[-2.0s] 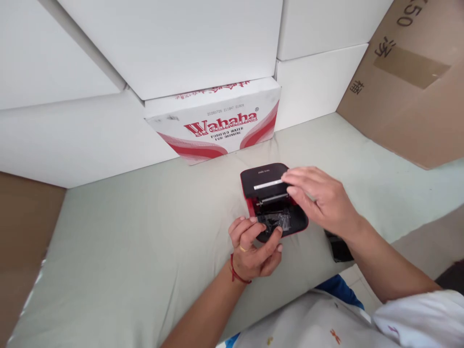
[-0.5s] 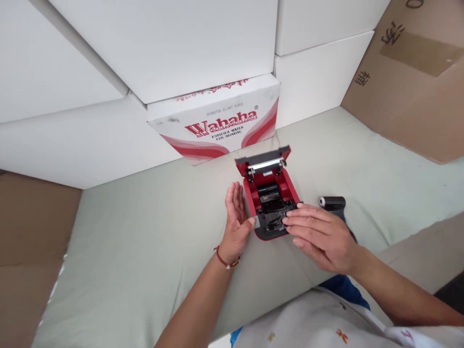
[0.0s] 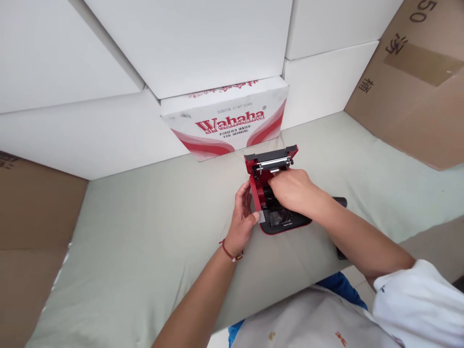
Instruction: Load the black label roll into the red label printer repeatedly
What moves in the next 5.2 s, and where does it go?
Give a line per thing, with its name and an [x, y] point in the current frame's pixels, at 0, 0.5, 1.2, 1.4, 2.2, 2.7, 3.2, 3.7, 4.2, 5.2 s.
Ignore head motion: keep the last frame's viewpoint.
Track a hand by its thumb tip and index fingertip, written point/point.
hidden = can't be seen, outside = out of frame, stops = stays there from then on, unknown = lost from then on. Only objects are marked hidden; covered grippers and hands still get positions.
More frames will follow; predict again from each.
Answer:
black label roll with white core: [274, 193] [337, 207] [308, 233] stops
black label roll with white core: [339, 203] [339, 203] [365, 213] [343, 208] [272, 193] [271, 189] [283, 215] [283, 215] [283, 215] [273, 191]
left hand: [259, 213]/[250, 183] [258, 212]/[250, 183] [258, 211]/[250, 184] [258, 212]/[251, 184] [258, 212]/[251, 184] [272, 234]/[277, 219] [275, 235]/[285, 227] [272, 235]/[281, 228] [252, 215]/[260, 203] [262, 214]/[251, 182]
right hand: [277, 185]/[274, 191] [331, 211]/[323, 207] [350, 212]/[340, 200] unknown

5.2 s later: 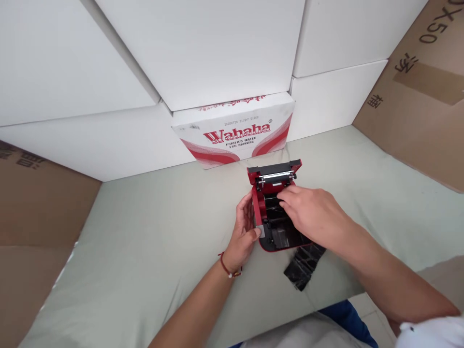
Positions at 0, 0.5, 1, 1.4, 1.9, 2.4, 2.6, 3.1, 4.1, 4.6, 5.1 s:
black label roll with white core: [312, 252] [312, 252] [312, 252] [323, 257] [279, 204] [276, 211] [282, 230] stops
black label roll with white core: [275, 205] [285, 206] [352, 229] [355, 232] stops
left hand: [262, 228]/[253, 193] [263, 229]/[254, 193] [262, 228]/[252, 194] [262, 228]/[253, 194] [262, 233]/[252, 201] [273, 248]/[284, 237] [276, 250]/[290, 242] [278, 252]/[293, 250] [255, 229]/[260, 212] [261, 227]/[238, 189] [261, 228]/[247, 191]
right hand: [284, 203]/[278, 206] [288, 210]/[284, 203] [344, 225]/[339, 217] [324, 255]/[315, 248] [285, 202]/[279, 195] [277, 194]/[273, 190] [300, 167]/[291, 157] [308, 218]/[290, 209] [288, 234]/[285, 214] [296, 258]/[281, 245] [295, 235]/[285, 236]

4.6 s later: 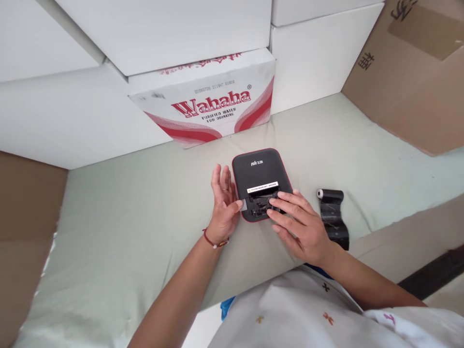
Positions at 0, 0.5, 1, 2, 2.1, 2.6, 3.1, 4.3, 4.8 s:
black label roll with white core: [262, 201] [262, 201] [259, 181] [301, 220] stops
black label roll with white core: [330, 195] [330, 195] [330, 195] [332, 196] [330, 195] [284, 181] [258, 175] [265, 202] [265, 202]
left hand: [243, 201]/[217, 166] [243, 203]/[228, 168] [242, 202]/[233, 169] [241, 201]/[235, 170] [241, 201]/[235, 170] [241, 201]/[235, 171] [244, 209]/[233, 183] [261, 221]/[273, 216] [236, 212]/[237, 185]
right hand: [277, 225]/[262, 216] [274, 204]/[264, 207] [265, 176]/[260, 176] [328, 197]/[319, 190] [330, 200]/[320, 194] [282, 187]/[270, 174] [257, 172]/[254, 175] [275, 188]/[274, 189] [276, 196]/[269, 183]

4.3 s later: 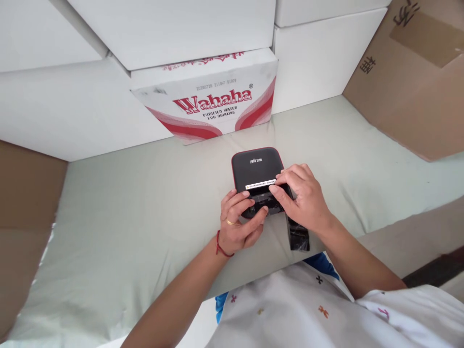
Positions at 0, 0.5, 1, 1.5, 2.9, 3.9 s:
black label roll with white core: [298, 230] [298, 230] [298, 230] [298, 230] [298, 230] [303, 216]
black label roll with white core: [262, 198] [262, 198] [262, 198] [262, 198] [258, 174] [327, 196]
left hand: [258, 218]/[270, 214] [233, 209]/[236, 182] [241, 198]/[218, 173] [243, 199]/[217, 165] [242, 198]/[232, 168] [242, 199]/[244, 191]
right hand: [273, 186]/[272, 188] [274, 195]/[267, 181] [279, 211]/[269, 203] [282, 218]/[272, 209] [264, 179]/[260, 170] [309, 221]/[297, 213]

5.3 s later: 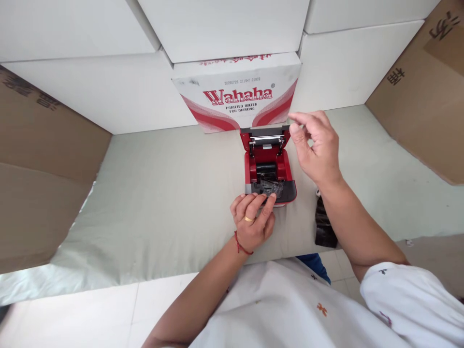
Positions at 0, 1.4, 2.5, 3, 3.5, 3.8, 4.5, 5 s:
black label roll with white core: [266, 170] [266, 170] [266, 170] [266, 172] [264, 172] [265, 172] [264, 169] [278, 158]
left hand: [266, 209]/[277, 197] [264, 210]/[274, 203] [245, 191]/[250, 197] [272, 215]/[280, 215] [272, 214]/[280, 213] [271, 210]/[280, 209] [265, 217]/[264, 220] [270, 216]/[260, 227]
right hand: [288, 130]/[280, 123] [281, 177]/[273, 183] [283, 201]/[272, 192] [274, 164]/[273, 166] [271, 167]/[269, 169] [277, 168]/[273, 168] [270, 168]/[267, 165] [283, 166]/[279, 156]

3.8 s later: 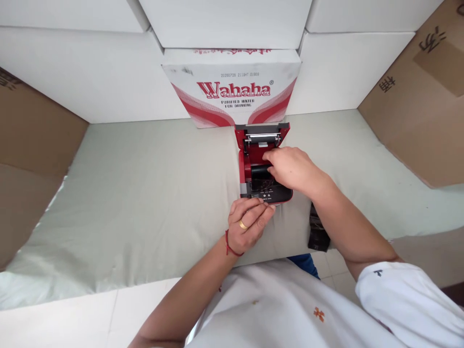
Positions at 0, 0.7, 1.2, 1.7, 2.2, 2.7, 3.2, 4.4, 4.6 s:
black label roll with white core: [262, 171] [261, 168] [279, 157] [298, 192] [296, 215] stops
black label roll with white core: [318, 222] [318, 222] [318, 222] [318, 222] [334, 208] [271, 166] [259, 165] [263, 189] [263, 189]
left hand: [267, 210]/[277, 209] [262, 218]/[260, 220] [267, 217]/[256, 228] [248, 214]/[246, 228] [243, 199]/[248, 197] [267, 220]/[276, 210] [267, 208]/[277, 200] [271, 213]/[273, 219] [270, 212]/[272, 220]
right hand: [274, 167]/[269, 167] [266, 167]/[263, 164] [282, 165]/[277, 155] [308, 187]/[302, 182] [328, 208]/[317, 202] [275, 167]/[268, 161] [264, 161]/[259, 160] [293, 183]/[283, 185] [289, 185]/[280, 184]

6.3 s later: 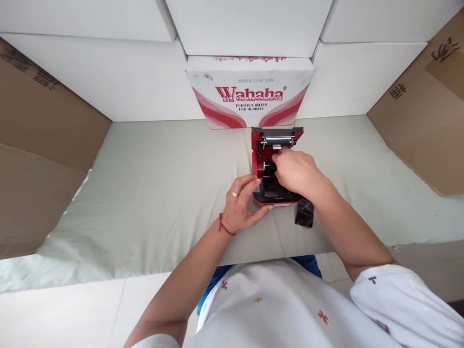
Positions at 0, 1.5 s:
black label roll with white core: [305, 210] [279, 165]
black label roll with white core: [272, 169] [330, 204]
left hand: [271, 205]/[261, 180] [260, 206]/[264, 197]

